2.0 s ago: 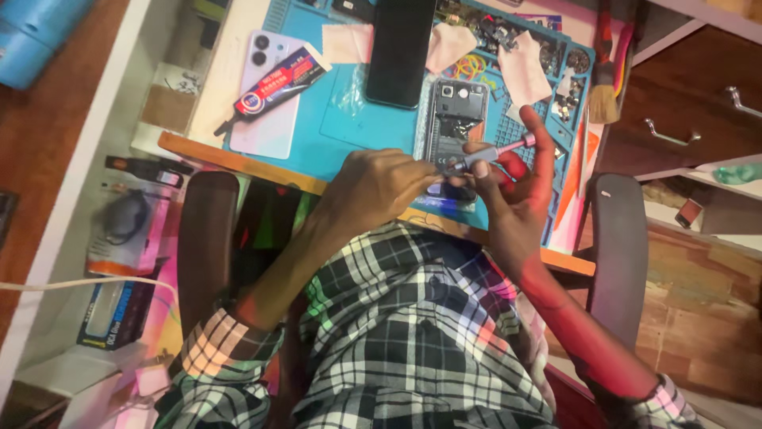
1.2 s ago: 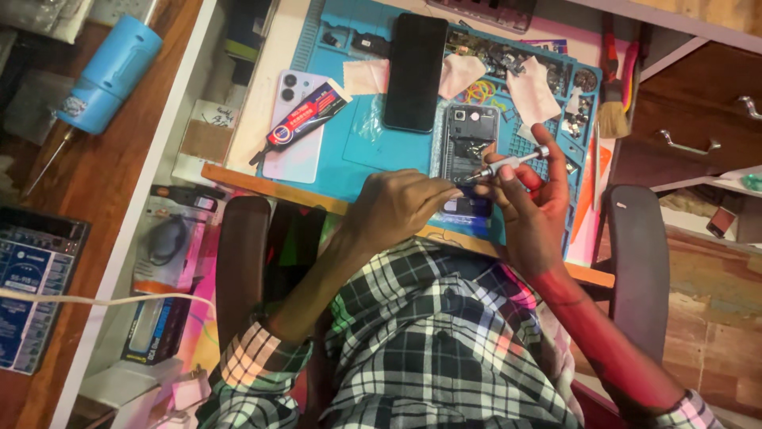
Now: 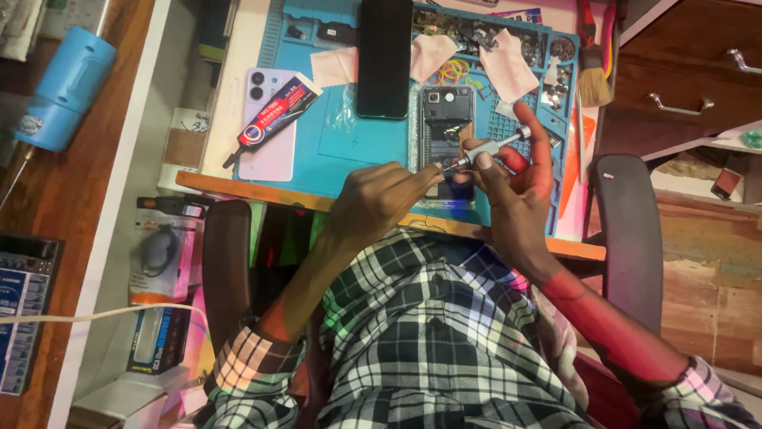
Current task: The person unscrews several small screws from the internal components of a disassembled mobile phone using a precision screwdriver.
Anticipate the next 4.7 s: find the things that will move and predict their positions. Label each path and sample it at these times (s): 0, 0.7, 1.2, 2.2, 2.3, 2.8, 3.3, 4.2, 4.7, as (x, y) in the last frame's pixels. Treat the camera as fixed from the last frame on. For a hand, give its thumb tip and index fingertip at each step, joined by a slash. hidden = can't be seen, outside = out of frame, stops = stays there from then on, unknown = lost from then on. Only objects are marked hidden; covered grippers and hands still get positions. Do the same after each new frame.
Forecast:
left hand: (431, 187)/(436, 168) (427, 186)/(434, 166) (425, 185)/(428, 166) (430, 202)/(435, 194) (433, 205)/(433, 197) (438, 206)/(445, 196) (440, 207)/(438, 198) (443, 207)/(440, 193) (436, 204)/(444, 191)
right hand: (481, 159)/(518, 107) (480, 155)/(520, 102) (490, 156)/(527, 103) (475, 173)/(493, 105) (474, 172)/(492, 104) (475, 170)/(493, 101) (474, 174)/(495, 103) (463, 168)/(496, 106) (459, 172)/(492, 110)

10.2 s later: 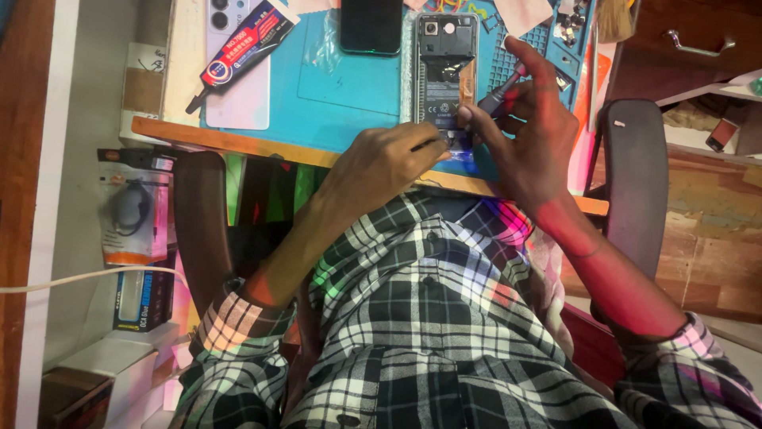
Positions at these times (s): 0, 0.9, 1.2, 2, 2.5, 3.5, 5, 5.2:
silver precision screwdriver: (494, 101) (476, 123) (474, 124) (466, 133) (465, 127) (460, 134) (499, 99) (500, 100)
left hand: (439, 158)/(436, 145) (439, 157)/(434, 147) (437, 157)/(437, 147) (441, 158)/(441, 149) (431, 135)/(433, 124) (426, 130)/(425, 122) (438, 149)/(435, 129) (438, 149)/(436, 128)
right hand: (463, 111)/(514, 50) (451, 143)/(479, 81) (451, 143)/(472, 87) (480, 139)/(455, 109) (462, 142)/(459, 94) (475, 144)/(445, 112) (488, 111)/(543, 47) (486, 108)/(544, 43)

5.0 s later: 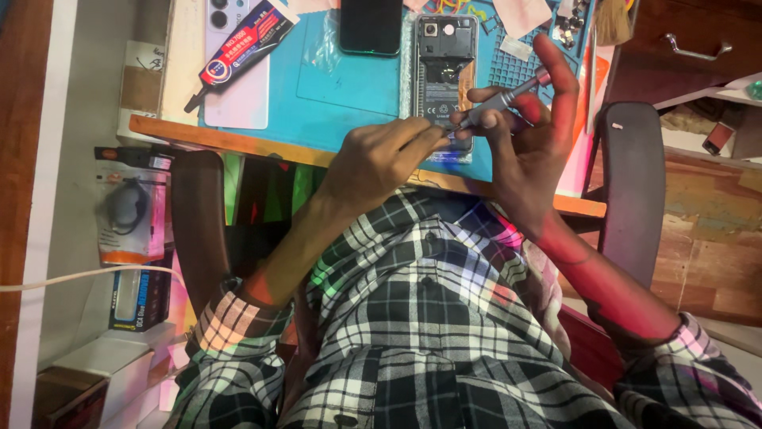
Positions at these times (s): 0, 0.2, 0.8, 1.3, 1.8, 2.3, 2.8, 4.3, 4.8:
silver precision screwdriver: (500, 101) (501, 102) (502, 104) (506, 106) (508, 101) (505, 104) (508, 105) (491, 110) (471, 117)
left hand: (439, 151)/(436, 131) (439, 150)/(437, 130) (439, 148)/(437, 127) (440, 147)/(436, 130) (440, 149)/(440, 129) (440, 151)/(439, 129) (440, 147)/(440, 126) (424, 123)/(428, 105) (422, 122)/(423, 104)
right hand: (489, 113)/(545, 50) (488, 110)/(546, 46) (486, 113)/(546, 50) (490, 113)/(554, 52) (495, 108)/(558, 52) (491, 111)/(552, 50) (492, 111)/(558, 52) (472, 119)/(517, 58) (460, 128)/(491, 71)

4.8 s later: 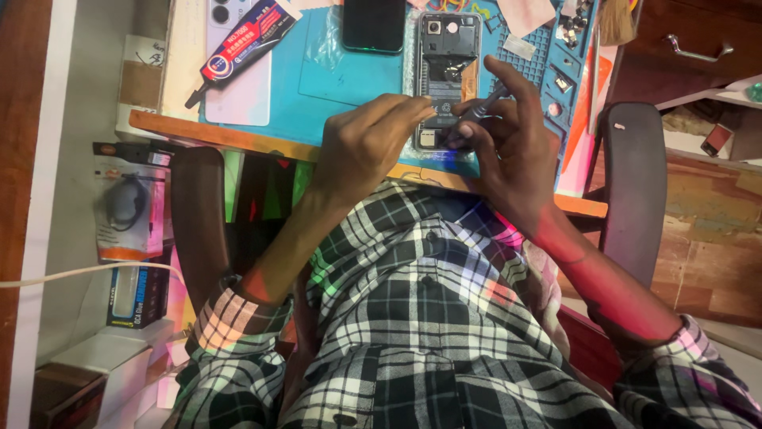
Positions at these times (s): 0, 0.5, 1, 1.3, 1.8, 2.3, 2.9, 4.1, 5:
silver precision screwdriver: (474, 114) (486, 103) stops
left hand: (425, 119)/(426, 101) (428, 121)/(427, 104) (432, 123)/(428, 105) (431, 125)/(431, 103) (433, 126)/(431, 108) (434, 154)/(438, 144) (427, 145)/(432, 143) (424, 147)/(433, 139) (431, 149)/(429, 140)
right hand: (463, 125)/(496, 67) (476, 111)/(511, 55) (478, 111)/(510, 50) (475, 111)/(506, 52) (471, 115)/(507, 60) (475, 106)/(511, 47) (486, 104)/(523, 45) (477, 105)/(514, 52) (471, 112)/(512, 48)

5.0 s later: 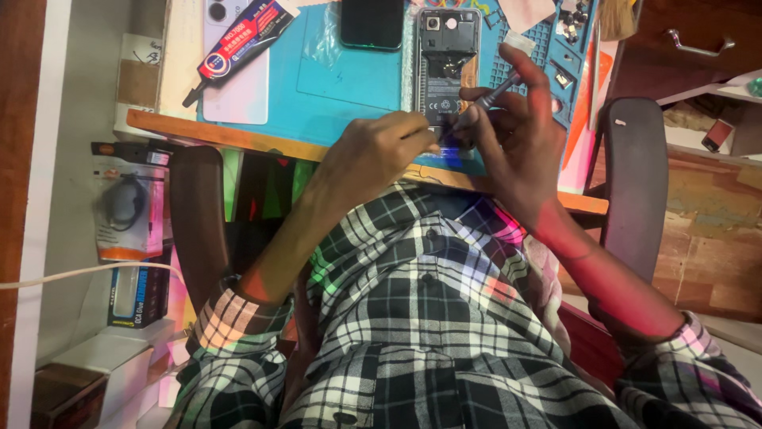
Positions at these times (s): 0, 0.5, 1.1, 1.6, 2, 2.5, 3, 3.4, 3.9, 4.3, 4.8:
silver precision screwdriver: (486, 101) (475, 117) (463, 136) (463, 131) (458, 129) (460, 124) (481, 101) (485, 98) (487, 98) (497, 95) (496, 95)
left hand: (429, 149)/(428, 140) (404, 121)/(417, 115) (420, 114)/(411, 107) (422, 112)/(406, 116) (421, 115)/(400, 127) (425, 130)/(420, 123) (427, 137)/(419, 131) (433, 141)/(423, 133) (435, 143)/(424, 133) (430, 139)/(425, 126) (424, 124)/(413, 118)
right hand: (469, 112)/(510, 47) (433, 172)/(422, 131) (474, 149)/(447, 112) (455, 148)/(449, 106) (474, 140)/(451, 107) (457, 142)/(468, 82) (468, 117)/(519, 55) (474, 110)/(523, 46) (474, 111)/(523, 52) (482, 110)/(536, 49) (485, 104)/(528, 47)

